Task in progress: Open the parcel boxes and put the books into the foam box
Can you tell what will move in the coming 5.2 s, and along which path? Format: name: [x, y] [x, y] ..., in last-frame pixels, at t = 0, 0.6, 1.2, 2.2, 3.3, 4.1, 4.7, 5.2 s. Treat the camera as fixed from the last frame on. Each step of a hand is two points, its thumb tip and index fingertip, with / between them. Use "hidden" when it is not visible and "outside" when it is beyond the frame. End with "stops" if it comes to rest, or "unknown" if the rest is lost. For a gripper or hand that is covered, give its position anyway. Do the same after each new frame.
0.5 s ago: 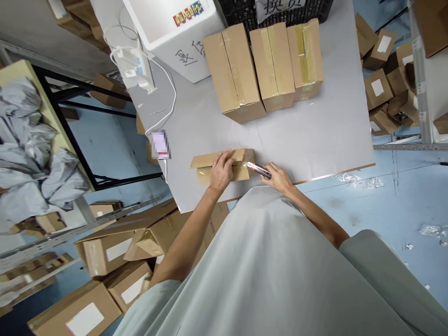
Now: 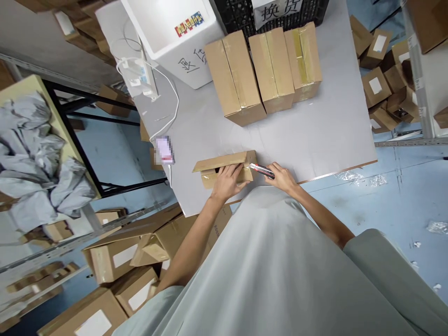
small cardboard parcel box: [225, 169] [227, 167] [230, 163] [228, 176] [229, 170] [232, 167] [231, 167] [185, 175]
red and black utility knife: [262, 170] [265, 175] [273, 177] hidden hidden hidden hidden hidden
paperback book with fruit cover: hidden hidden hidden hidden [231, 168] [231, 168] [224, 166] [212, 175]
translucent white wrapping sheet: hidden hidden hidden hidden [231, 168] [231, 168] [224, 166] [209, 176]
left hand: [248, 180]/[245, 167] [244, 182]/[245, 174] [244, 178]/[245, 176] [225, 181]/[214, 173] [225, 187]/[212, 166] [232, 184]/[213, 158] [232, 184]/[208, 157] [208, 186]/[215, 166]
right hand: [266, 175]/[264, 170] [269, 180]/[266, 174] [276, 181]/[275, 174] [251, 160]/[248, 149] [268, 153]/[263, 137] [244, 174]/[246, 175] [243, 162]/[243, 161] [229, 183]/[237, 174]

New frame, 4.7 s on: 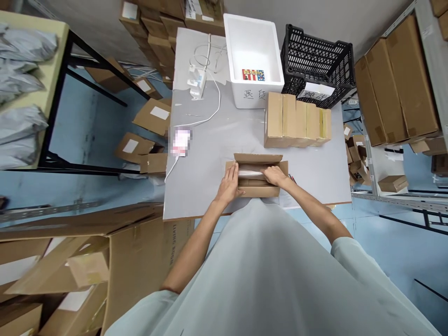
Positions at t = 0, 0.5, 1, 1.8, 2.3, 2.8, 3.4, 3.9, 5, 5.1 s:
small cardboard parcel box: [258, 176] [236, 169] [236, 169] [267, 177] [335, 176] [342, 173] stops
paperback book with fruit cover: [252, 174] [274, 172] [252, 174] [215, 184] [256, 182] [273, 182] [265, 176] [265, 183] [276, 178] [277, 177]
translucent white wrapping sheet: [252, 174] [271, 172] [250, 174] [212, 184] [254, 182] [271, 182] [260, 174] [239, 184] [244, 183] [244, 183]
left hand: [247, 192]/[238, 163] [259, 181]/[256, 170] [244, 179]/[242, 173] [210, 185]/[207, 184] [250, 184]/[248, 181] [269, 183]/[265, 180] [264, 180]/[264, 184] [226, 184]/[224, 185] [268, 191]/[271, 191] [268, 191]/[270, 188]
right hand: [267, 175]/[264, 175] [287, 180]/[282, 179] [285, 174]/[289, 171] [293, 179]/[295, 183] [343, 197]/[344, 199] [350, 194]/[353, 192] [262, 191]/[260, 180] [274, 189]/[273, 185] unknown

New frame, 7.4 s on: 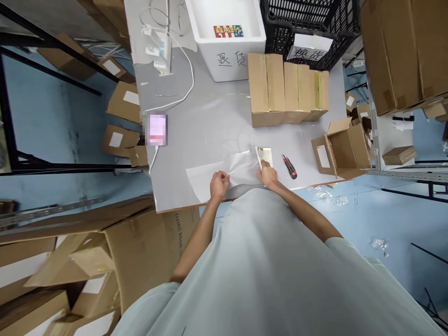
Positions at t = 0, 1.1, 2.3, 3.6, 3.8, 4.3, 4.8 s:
paperback book with fruit cover: [264, 160] [263, 164] [263, 164] [263, 166] [258, 162] [259, 160] [254, 158]
translucent white wrapping sheet: [224, 175] [240, 157] [356, 159] [340, 154] stops
left hand: [227, 176]/[227, 177] [223, 158]/[230, 157] [334, 164]/[335, 166] [260, 170]/[255, 171] [252, 169]/[250, 168] [244, 170]/[245, 167] [250, 165]/[247, 165]
right hand: [261, 170]/[261, 162] [259, 156]/[252, 156] [337, 173]/[338, 157] [270, 170]/[271, 171] [269, 166]/[271, 165] [276, 164]/[270, 160] [267, 164]/[269, 156]

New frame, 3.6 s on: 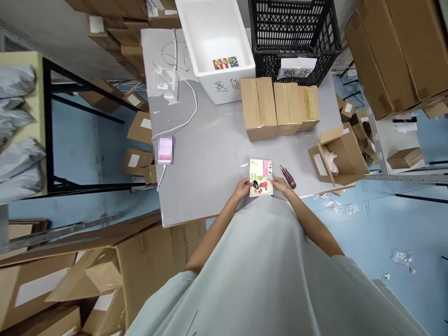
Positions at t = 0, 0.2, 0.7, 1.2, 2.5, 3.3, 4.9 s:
paperback book with fruit cover: [261, 177] [255, 174] [250, 173] [247, 172] [260, 173] [260, 177] [254, 172]
left hand: [258, 181]/[253, 183] [248, 182]/[247, 180] [234, 185]/[239, 181] [241, 179]/[241, 179] [243, 183]/[246, 178] [246, 181]/[241, 168] [241, 180]/[240, 175]
right hand: [268, 181]/[269, 182] [266, 178]/[269, 177] [264, 177]/[262, 173] [259, 177]/[262, 168] [273, 172]/[266, 172] [265, 176]/[260, 179] [267, 168]/[267, 165]

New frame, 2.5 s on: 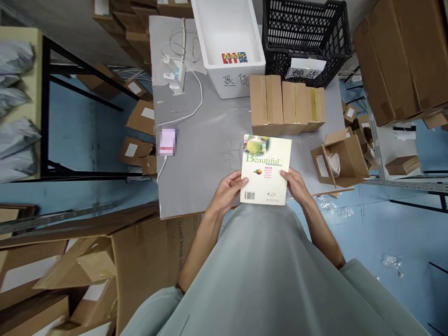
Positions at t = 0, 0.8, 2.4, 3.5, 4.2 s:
paperback book with fruit cover: [266, 170] [264, 172] [259, 167] [262, 173] [248, 163]
left hand: [250, 178]/[251, 174] [252, 176]/[247, 164] [248, 175]/[246, 170] [247, 165]/[250, 169] [241, 160]/[241, 162]
right hand: [279, 169]/[271, 169] [271, 173]/[264, 175] [275, 165]/[273, 162] unknown

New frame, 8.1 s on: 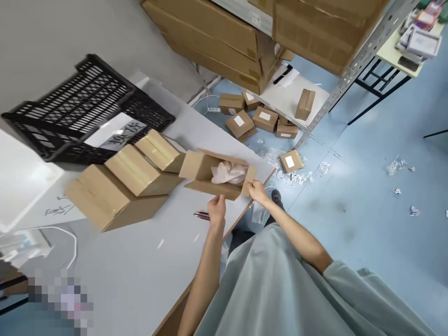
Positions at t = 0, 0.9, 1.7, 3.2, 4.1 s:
small cardboard parcel box: [221, 175] [285, 149] [271, 145] hidden hidden
translucent white wrapping sheet: [227, 174] [283, 150] hidden hidden hidden
left hand: [224, 191]/[227, 195] [289, 186]/[290, 184] [279, 184]/[281, 182] [73, 326]/[105, 297] [105, 229]/[106, 224]
right hand: [246, 182]/[248, 189] [291, 162]/[292, 161] [275, 159]/[276, 159] [117, 268]/[131, 253] [123, 208]/[127, 195]

